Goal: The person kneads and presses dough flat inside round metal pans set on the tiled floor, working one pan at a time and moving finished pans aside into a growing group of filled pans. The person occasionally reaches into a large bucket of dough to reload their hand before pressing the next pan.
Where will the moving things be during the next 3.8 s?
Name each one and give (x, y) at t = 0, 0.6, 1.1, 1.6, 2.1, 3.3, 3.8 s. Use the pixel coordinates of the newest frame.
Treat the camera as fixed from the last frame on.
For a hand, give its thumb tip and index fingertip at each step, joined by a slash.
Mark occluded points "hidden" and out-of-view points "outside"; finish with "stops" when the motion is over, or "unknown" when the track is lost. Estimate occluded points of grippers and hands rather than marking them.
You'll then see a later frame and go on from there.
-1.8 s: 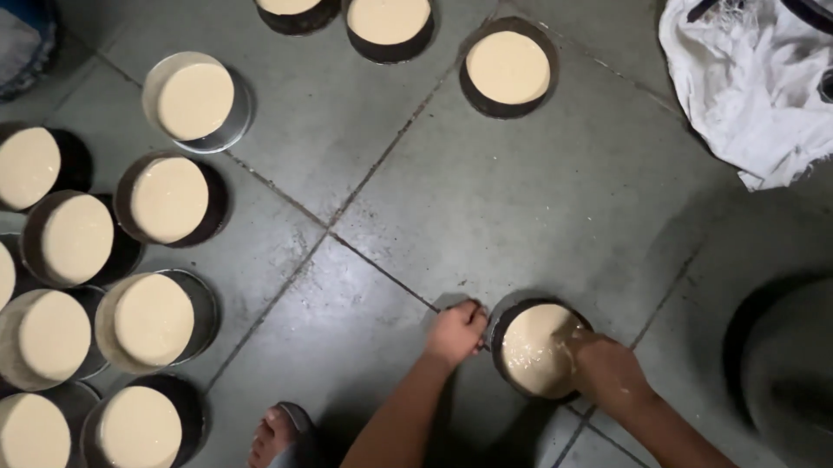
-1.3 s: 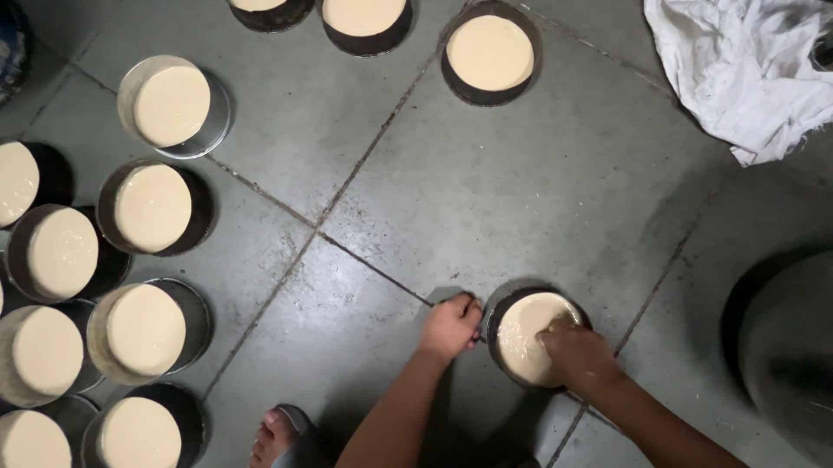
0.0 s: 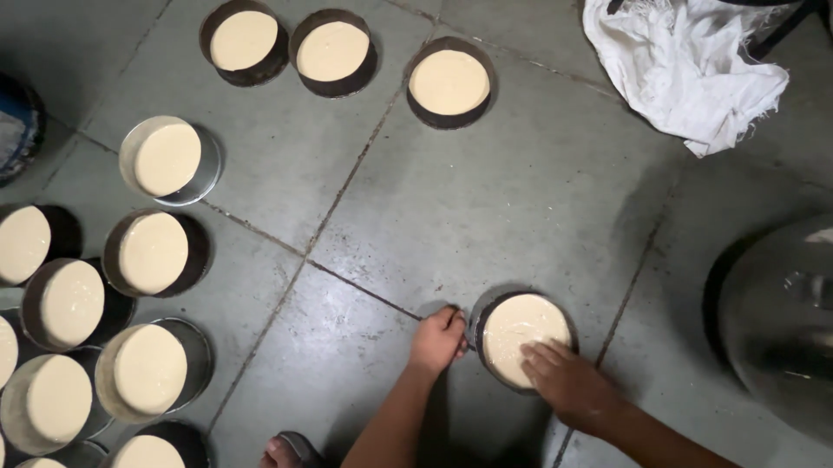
right hand: (552, 377)/(525, 358) (525, 376)/(504, 349) (545, 374)/(527, 344) (549, 383)/(536, 347) (538, 314)/(520, 316) (546, 356)/(528, 344) (554, 363)/(531, 345)

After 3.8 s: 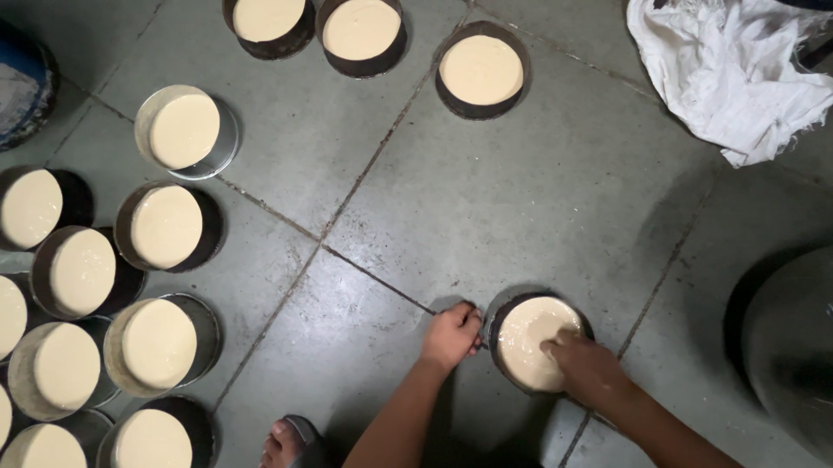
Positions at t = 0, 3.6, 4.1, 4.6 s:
dark round pan of dough: (541, 342) (247, 202) stops
dark round pan of dough: (269, 20) (379, 117) (438, 216) (438, 216)
dark round pan of dough: (361, 32) (456, 158) (534, 280) (560, 317)
left hand: (478, 312)/(480, 321) (406, 192)/(397, 154) (477, 303)/(471, 266) (522, 372)/(489, 330)

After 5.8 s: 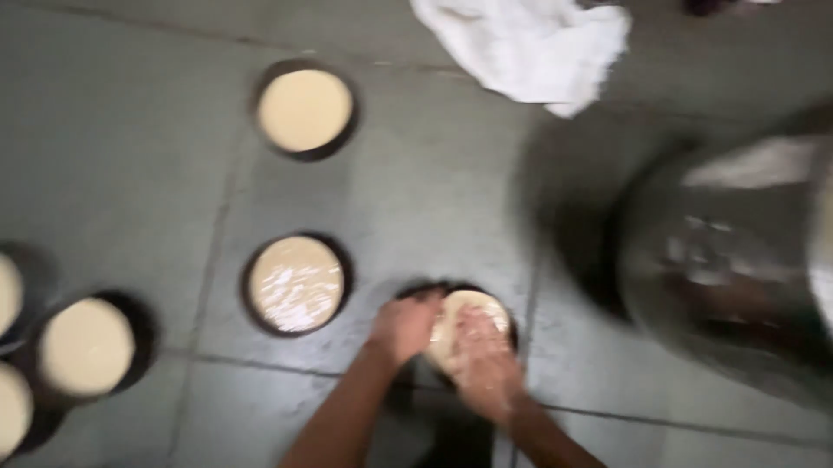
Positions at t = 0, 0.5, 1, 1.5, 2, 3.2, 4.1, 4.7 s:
dark round pan of dough: (469, 333) (471, 334) (473, 339) (463, 341) (466, 337) (460, 367) (468, 367) (468, 376)
left hand: (432, 311)/(436, 295) (428, 314)/(451, 283) (437, 314)/(453, 289) (438, 307)/(455, 286) (435, 311)/(445, 291) (424, 384)/(415, 385) (435, 396)/(428, 397) (428, 370)/(416, 379)
right hand: (458, 360)/(464, 319) (511, 411)/(500, 384) (543, 374)/(507, 349) (536, 364)/(511, 342) (488, 412)/(470, 388) (482, 385)/(470, 351) (485, 396)/(464, 361) (477, 384)/(459, 352)

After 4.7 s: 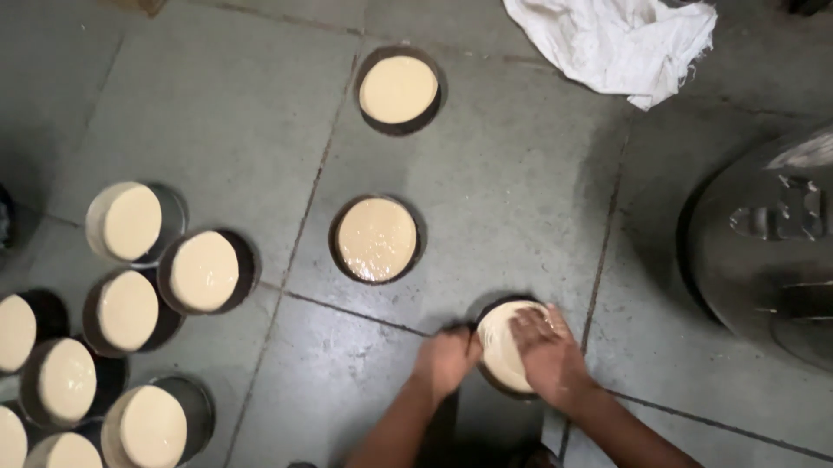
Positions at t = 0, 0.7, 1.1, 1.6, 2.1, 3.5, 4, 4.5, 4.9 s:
dark round pan of dough: (518, 346) (530, 347) (523, 341) (530, 345) (537, 344) (533, 346) (539, 343) stops
left hand: (480, 334)/(466, 343) (491, 338)/(476, 343) (498, 384)/(498, 401) (494, 355)/(483, 356) (492, 340)/(478, 343) (493, 366)/(487, 374) (505, 373)/(505, 389) (501, 348)/(488, 350) (507, 376)/(496, 394)
right hand: (526, 354)/(511, 322) (522, 363)/(506, 331) (522, 361)/(505, 329) (540, 361)/(524, 325) (538, 376)/(520, 339) (555, 361)/(537, 324) (532, 376)/(513, 344) (545, 356)/(529, 326) (551, 352)/(532, 316)

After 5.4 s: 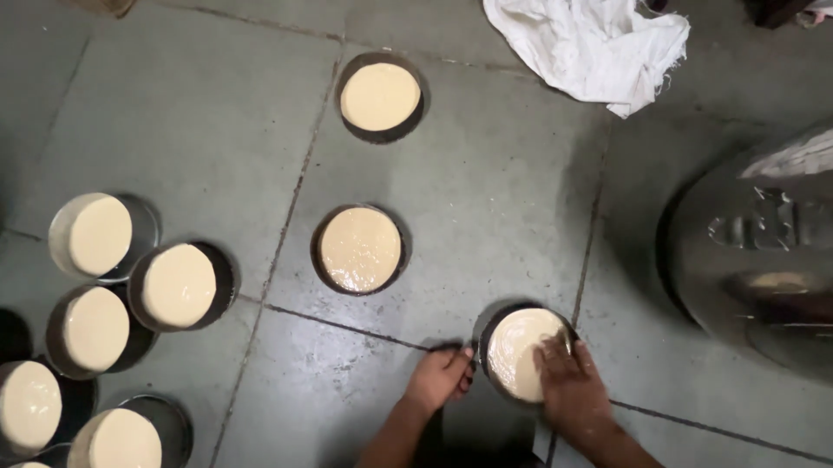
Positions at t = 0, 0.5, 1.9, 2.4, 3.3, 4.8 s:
left hand: (468, 353)/(469, 377) (468, 352)/(468, 373) (465, 358)/(464, 375) (466, 358)/(466, 375) (468, 359)/(467, 376) (454, 350)/(454, 368)
right hand: (553, 380)/(540, 341) (547, 397)/(535, 355) (554, 350)/(568, 361) (550, 381)/(530, 354) (557, 387)/(529, 363) outside

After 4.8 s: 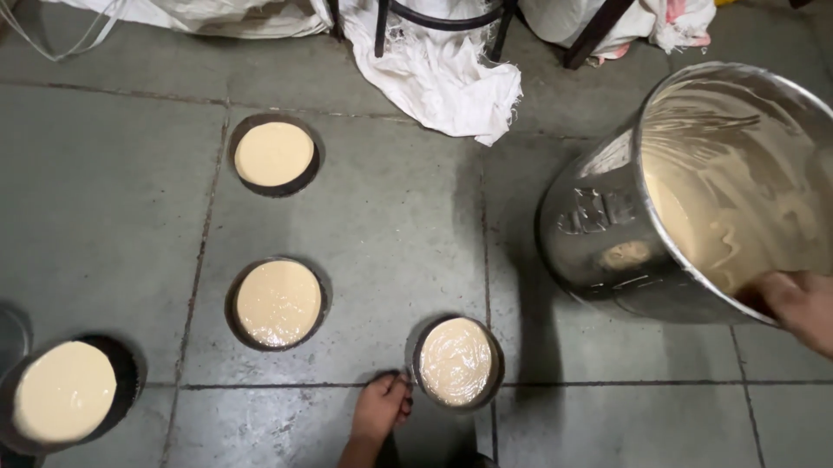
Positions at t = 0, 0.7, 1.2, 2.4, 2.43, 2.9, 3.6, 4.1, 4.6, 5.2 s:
dark round pan of dough: (457, 361) (455, 366) (440, 357) (428, 342) (428, 342) (426, 351) (428, 348) (443, 355) (453, 356) (455, 360)
left hand: (404, 377)/(408, 394) (402, 378)/(408, 393) (404, 358)/(394, 330) (391, 329)/(403, 301) (391, 328)/(402, 301) (392, 329)/(403, 304) (396, 326)/(404, 309) (418, 383)/(397, 362) (412, 353)/(402, 361) (428, 389)/(424, 406)
right hand: (787, 295)/(770, 298) (682, 267)/(675, 289) (453, 345)/(471, 341) (484, 405)/(467, 380) (481, 396)/(463, 370) (493, 372)/(464, 346) (472, 401)/(450, 387) (462, 365)/(452, 363) (465, 373)/(444, 343) (465, 368)/(445, 337)

